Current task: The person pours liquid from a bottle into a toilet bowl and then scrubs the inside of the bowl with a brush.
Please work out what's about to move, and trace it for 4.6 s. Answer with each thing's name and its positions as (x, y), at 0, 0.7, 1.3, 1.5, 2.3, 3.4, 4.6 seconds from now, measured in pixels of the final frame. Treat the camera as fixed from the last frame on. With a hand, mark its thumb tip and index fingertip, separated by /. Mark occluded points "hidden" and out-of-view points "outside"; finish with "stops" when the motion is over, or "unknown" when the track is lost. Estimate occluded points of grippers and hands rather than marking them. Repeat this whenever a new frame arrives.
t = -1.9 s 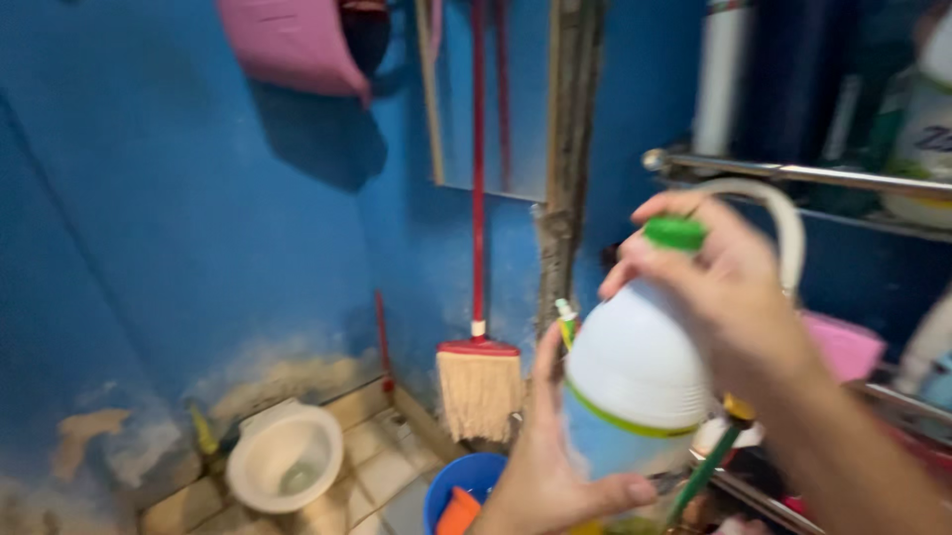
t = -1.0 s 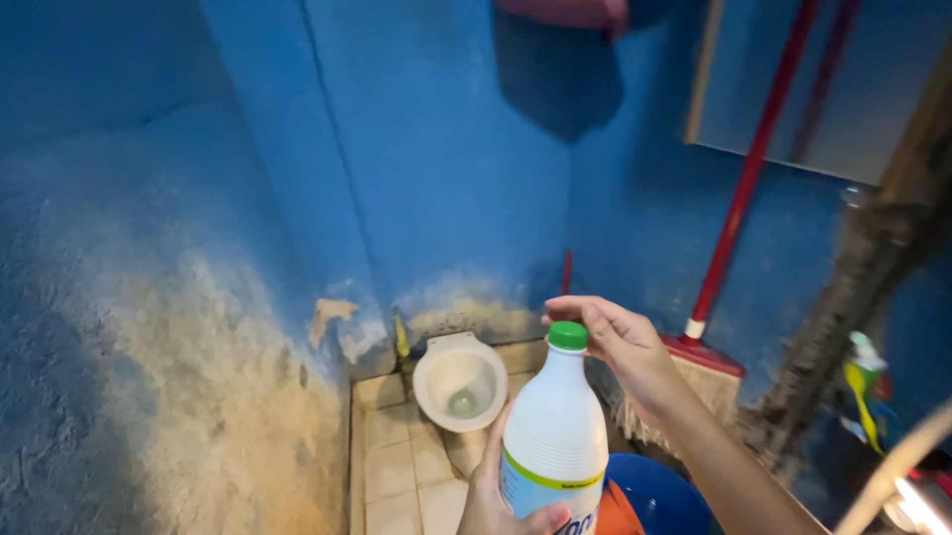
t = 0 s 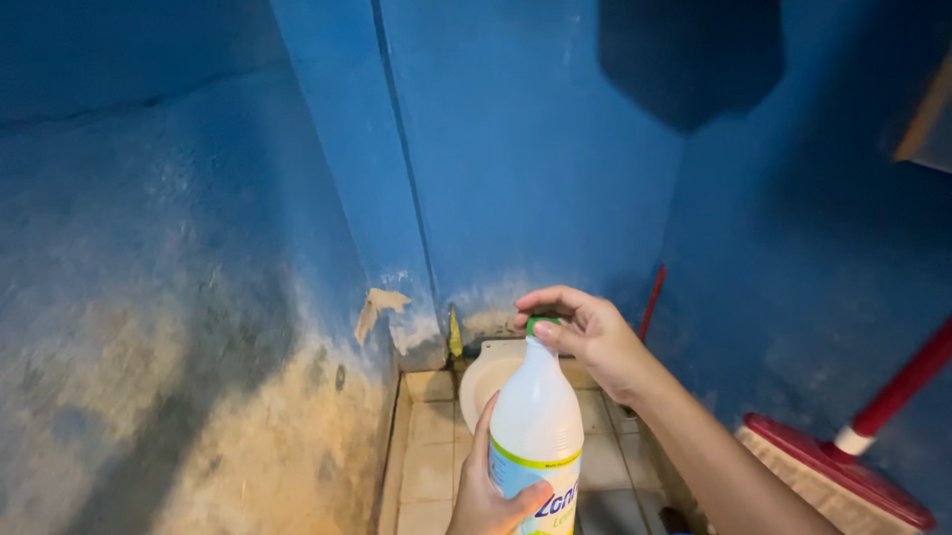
white bleach bottle: (535, 453) (495, 352) (506, 320) (507, 316) (516, 326) (551, 414) (572, 347)
green bottle cap: (543, 324) (544, 286) hidden hidden hidden hidden hidden
left hand: (545, 481)/(506, 393) (506, 366)/(476, 321) (518, 319)/(476, 303) (516, 316)/(478, 301) (518, 322)/(496, 303) (465, 365)/(450, 357) (433, 407)/(418, 397)
right hand: (538, 327)/(524, 308) (536, 271)/(528, 268) (511, 356)/(523, 312) (513, 348)/(521, 312) (518, 350)/(528, 325) (551, 430)/(561, 403) (566, 359)/(577, 334)

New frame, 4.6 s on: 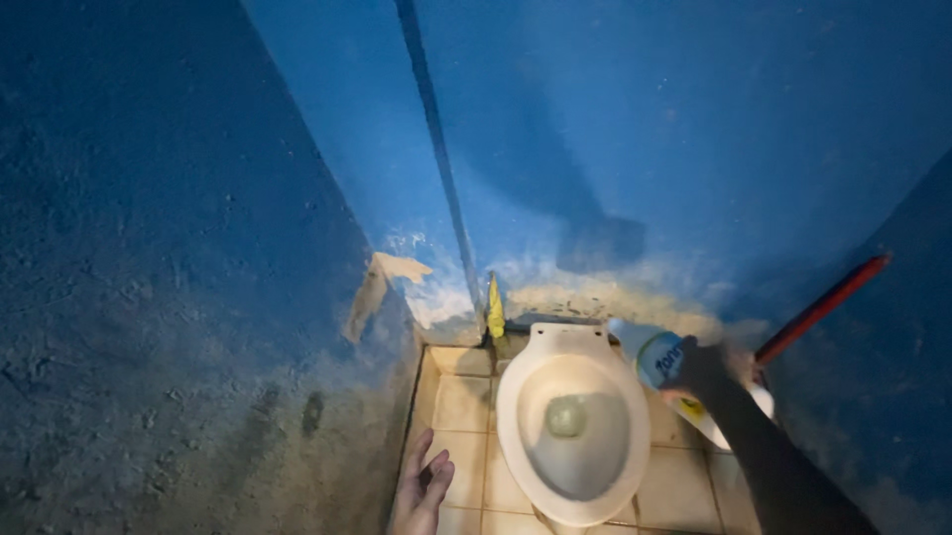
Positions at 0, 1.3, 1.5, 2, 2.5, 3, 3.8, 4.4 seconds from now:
white bleach bottle: (681, 374) (677, 411) (665, 427) (637, 448) (614, 418) (635, 441) (614, 405) (619, 441)
green bottle cap: hidden hidden hidden hidden hidden (720, 345) (644, 266) (655, 316)
left hand: (448, 467)/(427, 435) (477, 458)/(457, 424) (481, 457)/(461, 422) (549, 477)/(525, 426) (653, 461)/(581, 385) (667, 486)/(610, 393) (646, 443)/(579, 360) (649, 482)/(580, 382)
right hand: (670, 397)/(692, 350) (661, 435)/(686, 387) (658, 458)/(676, 406) (623, 476)/(656, 441) (612, 489)/(640, 410) (714, 353)/(706, 325) (653, 274)/(643, 248) (646, 309)/(700, 313)

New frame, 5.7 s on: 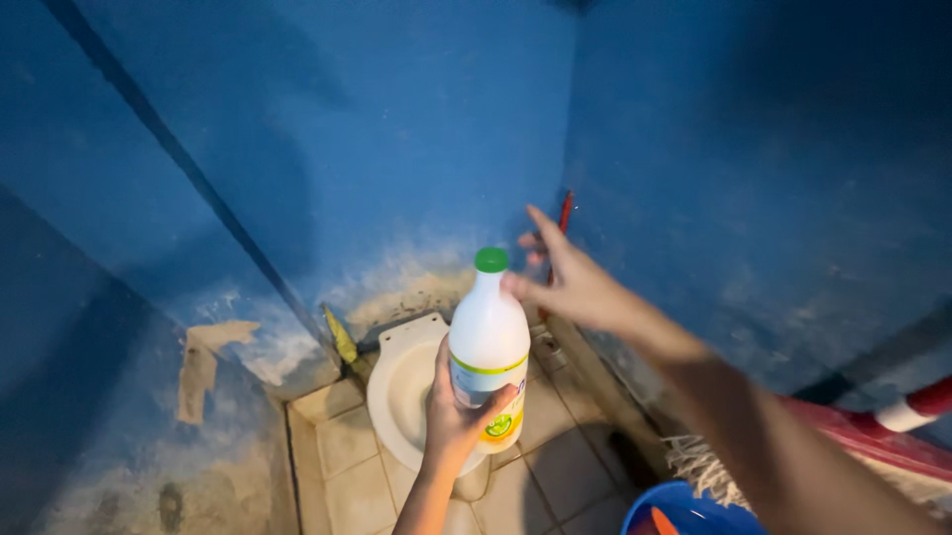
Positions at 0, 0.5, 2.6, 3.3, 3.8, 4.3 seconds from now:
white bleach bottle: (488, 361) (690, 393) hidden hidden hidden hidden
green bottle cap: (491, 260) (717, 212) hidden hidden hidden hidden
left hand: (513, 388)/(462, 329) (721, 467)/(634, 335) unknown
right hand: (507, 288)/(528, 213) (662, 441)/(742, 299) unknown

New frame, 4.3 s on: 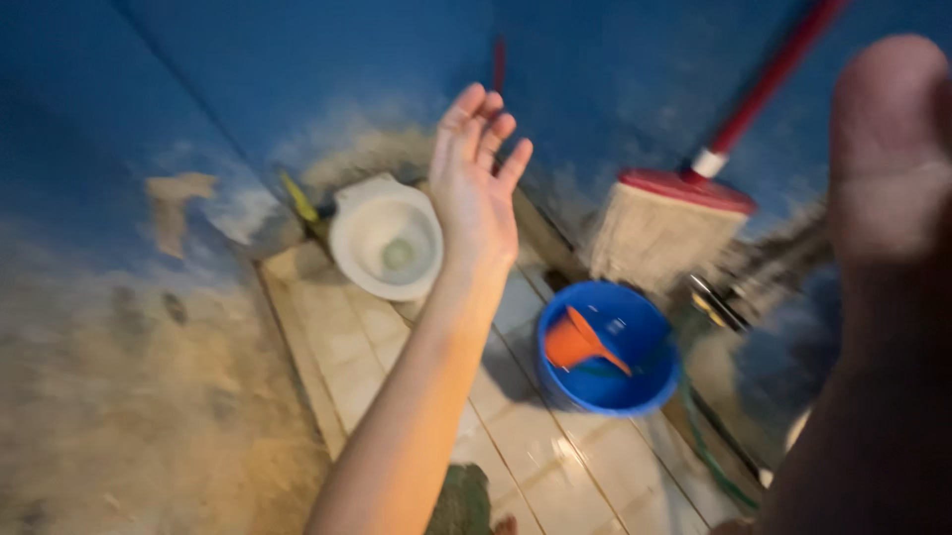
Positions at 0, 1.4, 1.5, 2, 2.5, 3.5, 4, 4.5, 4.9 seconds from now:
red toilet brush: (498, 71) (498, 71) (498, 71) (498, 71) (501, 104) (455, 116) (427, 207) (429, 245) (427, 248)
left hand: (470, 126)/(478, 96) (335, 100)/(322, 84) (341, 98)/(329, 82) (383, 83)/(368, 68) (401, 85)/(386, 70) (364, 120)/(356, 108) (356, 165)/(347, 153) (340, 212)/(328, 202) (354, 244)/(343, 236)
right hand: (882, 41)/outside (408, 98)/(405, 88) (411, 92)/(408, 84) (445, 79)/(445, 73) (487, 69)/(486, 60) (433, 65)/(441, 62) (415, 156)/(416, 153) (428, 210)/(429, 208) (433, 234)/(435, 235)

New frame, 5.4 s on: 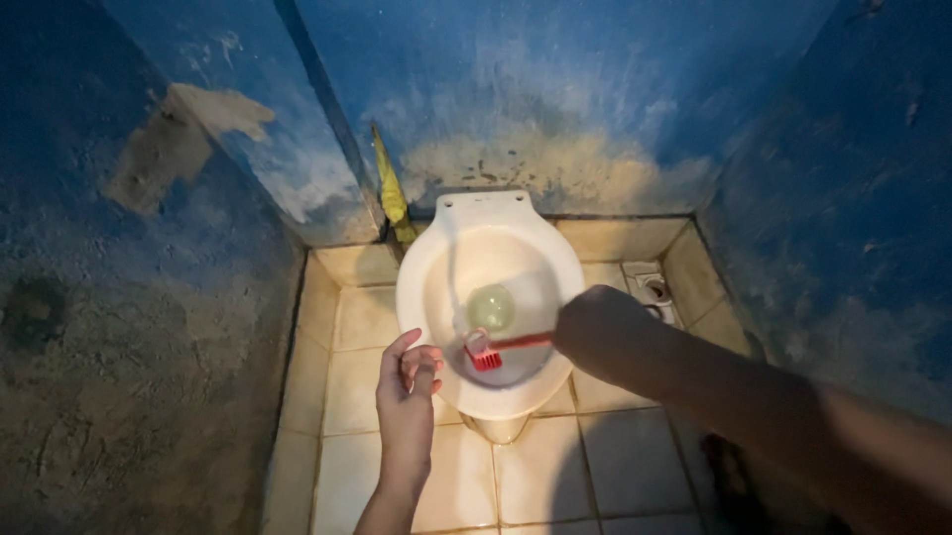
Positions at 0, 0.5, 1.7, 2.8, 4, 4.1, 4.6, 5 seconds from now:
red toilet brush: (547, 337) (548, 340) (518, 344) (508, 321) (527, 284) (520, 297) (538, 288) (523, 303)
left hand: (429, 358)/(421, 336) (404, 373)/(398, 351) (439, 347)/(437, 329) (394, 385)/(399, 367) (375, 380)/(384, 358) (371, 375)/(382, 355) (372, 365)/(379, 342) (369, 342)/(378, 318)
right hand: (567, 330)/(570, 332) (576, 362)/(578, 364) (534, 377)/(541, 382) (523, 335)/(525, 342) (553, 301)/(551, 307) (544, 315)/(544, 318) (568, 307)/(563, 309) (544, 318)/(543, 324)

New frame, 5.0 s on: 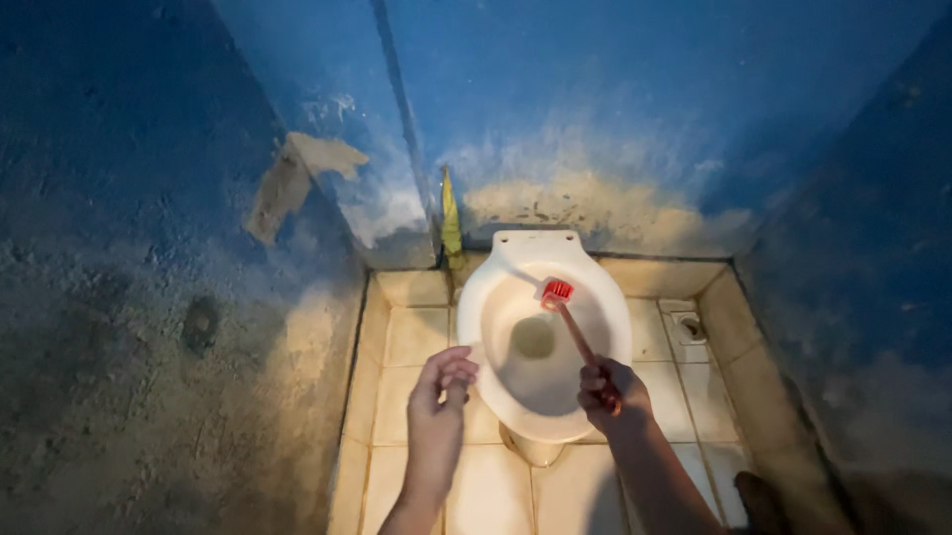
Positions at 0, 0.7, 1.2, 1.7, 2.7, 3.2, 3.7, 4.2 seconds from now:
red toilet brush: (582, 343) (555, 341) (573, 328) (554, 330) (541, 349) (548, 293) (541, 269) (534, 261)
left hand: (463, 371)/(470, 351) (472, 321)/(478, 308) (465, 305)/(474, 293) (496, 312)/(505, 298) (478, 333)/(487, 309) (560, 345)/(575, 319) (568, 318)/(567, 298) (555, 303)/(553, 283)
right hand: (597, 358)/(597, 363) (574, 356)/(574, 361) (592, 354)/(591, 358) (572, 338)/(570, 342) (541, 386)/(542, 381) (568, 360)/(572, 346) (583, 324)/(579, 325) (566, 309)/(567, 301)

